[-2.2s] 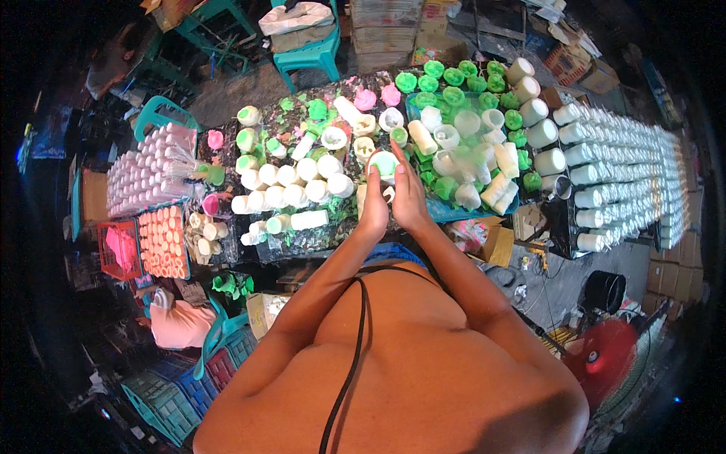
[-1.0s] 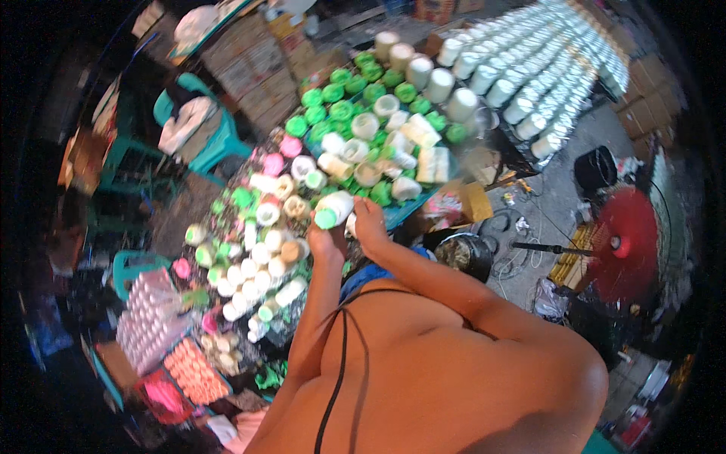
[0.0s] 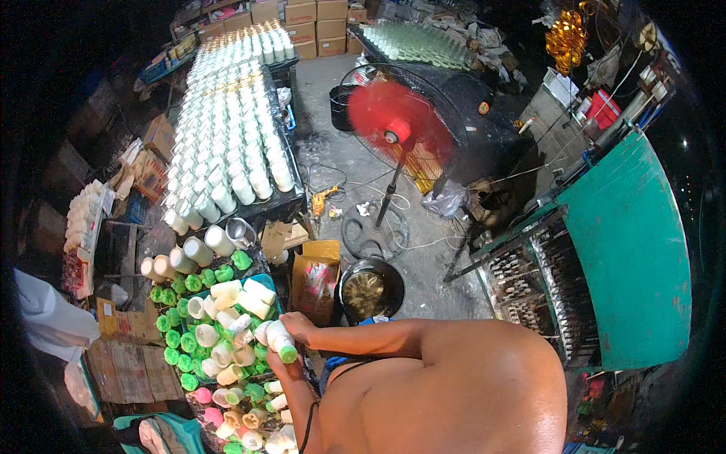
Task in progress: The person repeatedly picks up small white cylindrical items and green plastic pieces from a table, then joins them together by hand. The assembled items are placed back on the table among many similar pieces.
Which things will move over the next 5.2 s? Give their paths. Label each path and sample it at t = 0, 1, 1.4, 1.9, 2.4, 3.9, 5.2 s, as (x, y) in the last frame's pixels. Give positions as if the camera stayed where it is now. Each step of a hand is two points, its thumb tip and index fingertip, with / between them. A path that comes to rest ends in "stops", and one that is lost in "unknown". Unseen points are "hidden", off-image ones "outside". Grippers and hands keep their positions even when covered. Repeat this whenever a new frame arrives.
white cylindrical mold: (270, 333) (238, 389) (256, 426) (269, 427) (253, 411) (267, 403) (288, 436)
white candle with green base: (284, 346) (247, 400) (273, 422) (281, 434) (242, 416) (227, 304) hidden
left hand: (263, 340)/(271, 330) (240, 401)/(232, 391) (259, 442)/(252, 429) (265, 435)/(260, 425) (252, 423)/(248, 410) (263, 415)/(259, 404) (295, 442)/(288, 442)
right hand: (275, 316)/(277, 326) (237, 385)/(233, 379) (239, 416)/(245, 417) (256, 420)/(258, 417) (256, 421)/(236, 407) (241, 314)/(241, 300) (290, 436)/(287, 436)

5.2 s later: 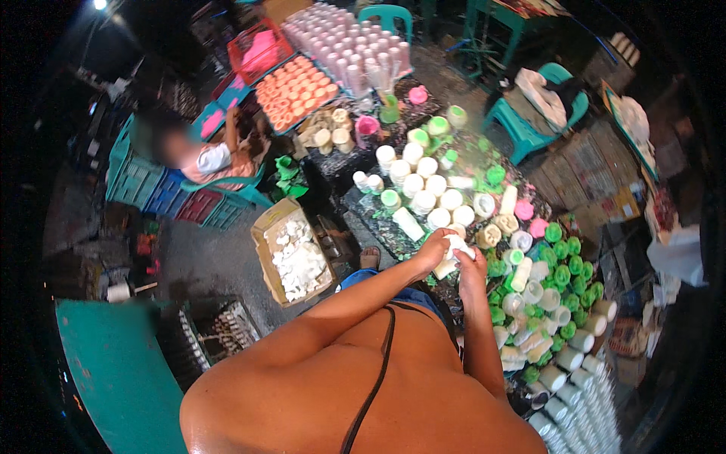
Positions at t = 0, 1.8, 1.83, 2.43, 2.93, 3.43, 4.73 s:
white cylindrical mold: (457, 246) (434, 239) stops
white cylindrical mold: (390, 201) (390, 201) (390, 201) (390, 200) (386, 197) (454, 202) (523, 259)
white candle with green base: (389, 197) (389, 197) (389, 197) (391, 197) (386, 192) (458, 200) (531, 261)
left hand: (449, 243)/(454, 233) (398, 230)/(396, 224) (401, 230)/(398, 223) (399, 213)/(375, 202) (394, 210)/(379, 195) (452, 225)/(456, 194) (509, 248)/(512, 237)
right hand: (457, 251)/(459, 247) (429, 250)/(440, 244) (430, 251)/(442, 246) (425, 263)/(446, 255) (428, 268)/(441, 259) (463, 215)/(463, 197) (519, 262)/(532, 245)

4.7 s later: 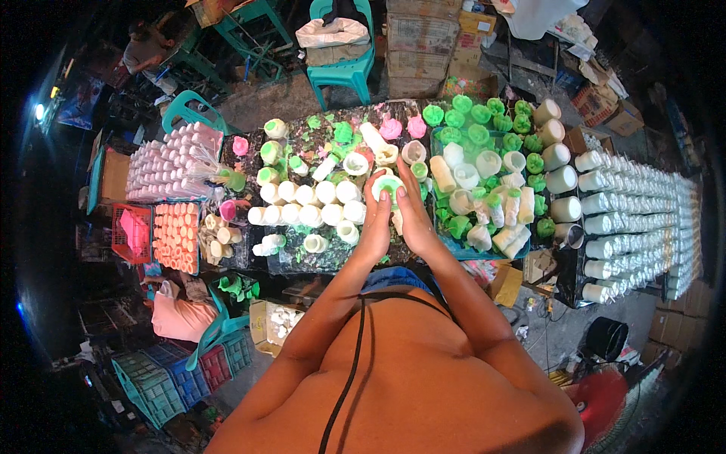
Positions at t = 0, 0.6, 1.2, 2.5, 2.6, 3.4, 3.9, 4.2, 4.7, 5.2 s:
white cylindrical mold: (388, 190) (375, 197) (383, 195) (395, 208) (385, 202) (391, 191) (385, 196) (386, 198) (388, 202) (382, 203)
white candle with green base: (388, 187) (375, 195) (385, 196) (404, 234) (388, 229) (397, 184) (393, 213) (400, 209) (397, 213) (393, 221)
left hand: (379, 189)/(381, 173) (345, 189)/(369, 173) (354, 192)/(370, 180) (380, 195)/(386, 178) (364, 191)/(375, 173) (376, 193)/(377, 185) (356, 195)/(369, 195) (358, 199)/(373, 194) (372, 196)/(383, 189) (372, 199)/(386, 189)
right hand: (398, 189)/(400, 159) (400, 185)/(388, 167) (410, 192)/(398, 194) (401, 178)/(389, 181) (398, 178)/(385, 175) (403, 183)/(396, 179) (401, 190)/(396, 194) (405, 186)/(392, 190) (403, 192)/(390, 193) (398, 184)/(389, 197)

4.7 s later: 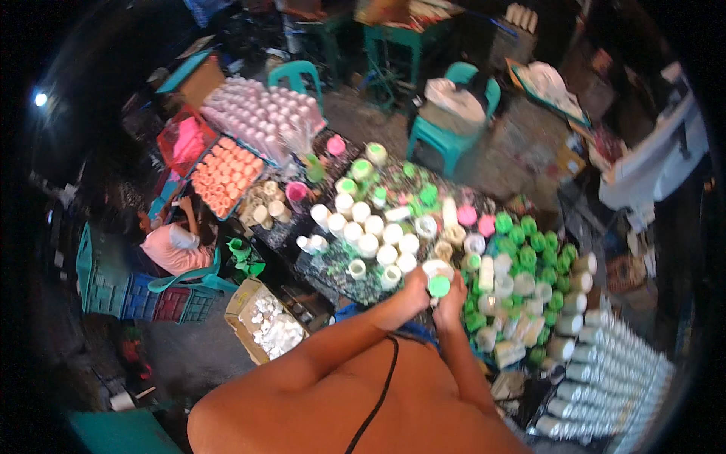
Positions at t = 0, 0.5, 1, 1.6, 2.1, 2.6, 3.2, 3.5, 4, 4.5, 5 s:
white cylindrical mold: (438, 272) (434, 270) (432, 255) (425, 258) (421, 272) (424, 276) (417, 274) (423, 281) (432, 284) (419, 281) (420, 284)
white candle with green base: (439, 285) (439, 289) (442, 263) (481, 261) (501, 296) (556, 339) (556, 336) (559, 293) (559, 277) (547, 261) (544, 260)
left hand: (429, 261)/(441, 260) (427, 262)/(442, 261) (417, 248)/(438, 252) (405, 249)/(421, 247) (412, 260)/(426, 259) (417, 261)/(430, 264) (406, 259)/(422, 260) (417, 265)/(430, 267) (424, 269)/(437, 273) (410, 266)/(426, 267) (409, 269)/(425, 271)
right hand: (456, 271)/(445, 267) (458, 264)/(445, 269) (435, 276)/(452, 260) (472, 258)/(470, 254) (485, 307)/(484, 311) (540, 340)/(544, 344) (540, 338)/(545, 346) (546, 297)/(549, 307) (552, 278)/(554, 280) (542, 261)/(554, 263) (541, 264)/(552, 263)

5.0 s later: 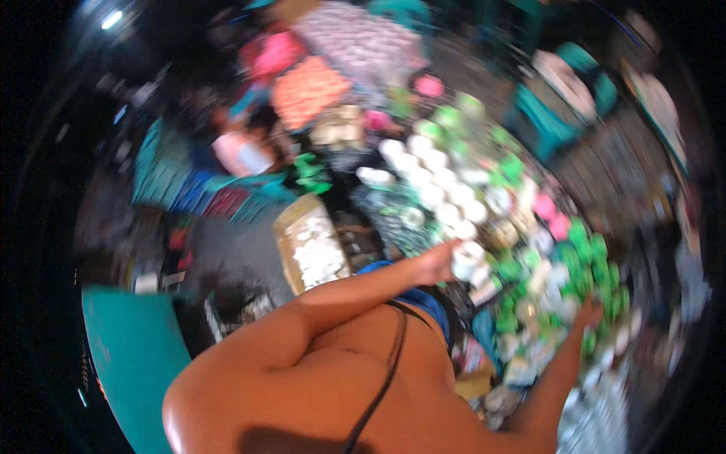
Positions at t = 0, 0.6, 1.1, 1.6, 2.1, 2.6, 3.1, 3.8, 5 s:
white cylindrical mold: (467, 259) (454, 258) (448, 255) (448, 248) (482, 256) (470, 270) (460, 239) (388, 209) (395, 197)
left hand: (462, 239)/(478, 247) (447, 237)/(458, 245) (440, 234)/(451, 242) (436, 229)/(449, 237) (472, 242)/(488, 251) (465, 267)/(473, 255) (457, 246)/(457, 232) (381, 212)/(385, 202) (399, 190)/(399, 195)
right hand: (588, 292)/(598, 296) (585, 289)/(594, 290) (587, 286)/(596, 288) (584, 290)/(594, 288) (486, 278)/(475, 280) (470, 275)/(472, 271) (468, 254)/(471, 250) (431, 264)/(440, 261) (458, 303)/(468, 301)

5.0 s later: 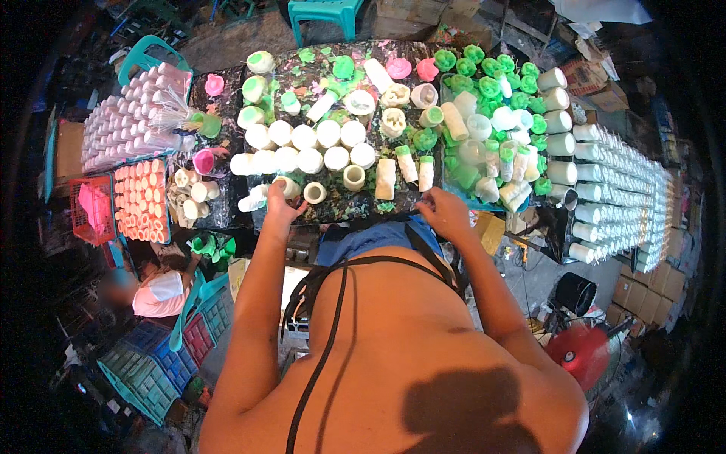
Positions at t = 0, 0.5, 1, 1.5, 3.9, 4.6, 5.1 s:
white cylindrical mold: (354, 177) (354, 177) (353, 186) (363, 198) (355, 201) (365, 201) (330, 102)
cream cylindrical mold: (386, 178) (386, 176) (402, 199) (400, 192) (400, 148) (399, 191) (387, 130)
left hand: (283, 180)/(287, 182) (322, 208)/(303, 190) (347, 201)/(349, 191) (357, 211)/(360, 201) (358, 209)/(353, 191) (373, 208)/(363, 190) (343, 110)/(323, 94)
right hand: (421, 207)/(427, 197) (398, 191)/(384, 178) (402, 211)/(405, 189) (392, 202)/(402, 181) (391, 159)/(403, 142) (392, 200)/(402, 181) (381, 143)/(397, 124)

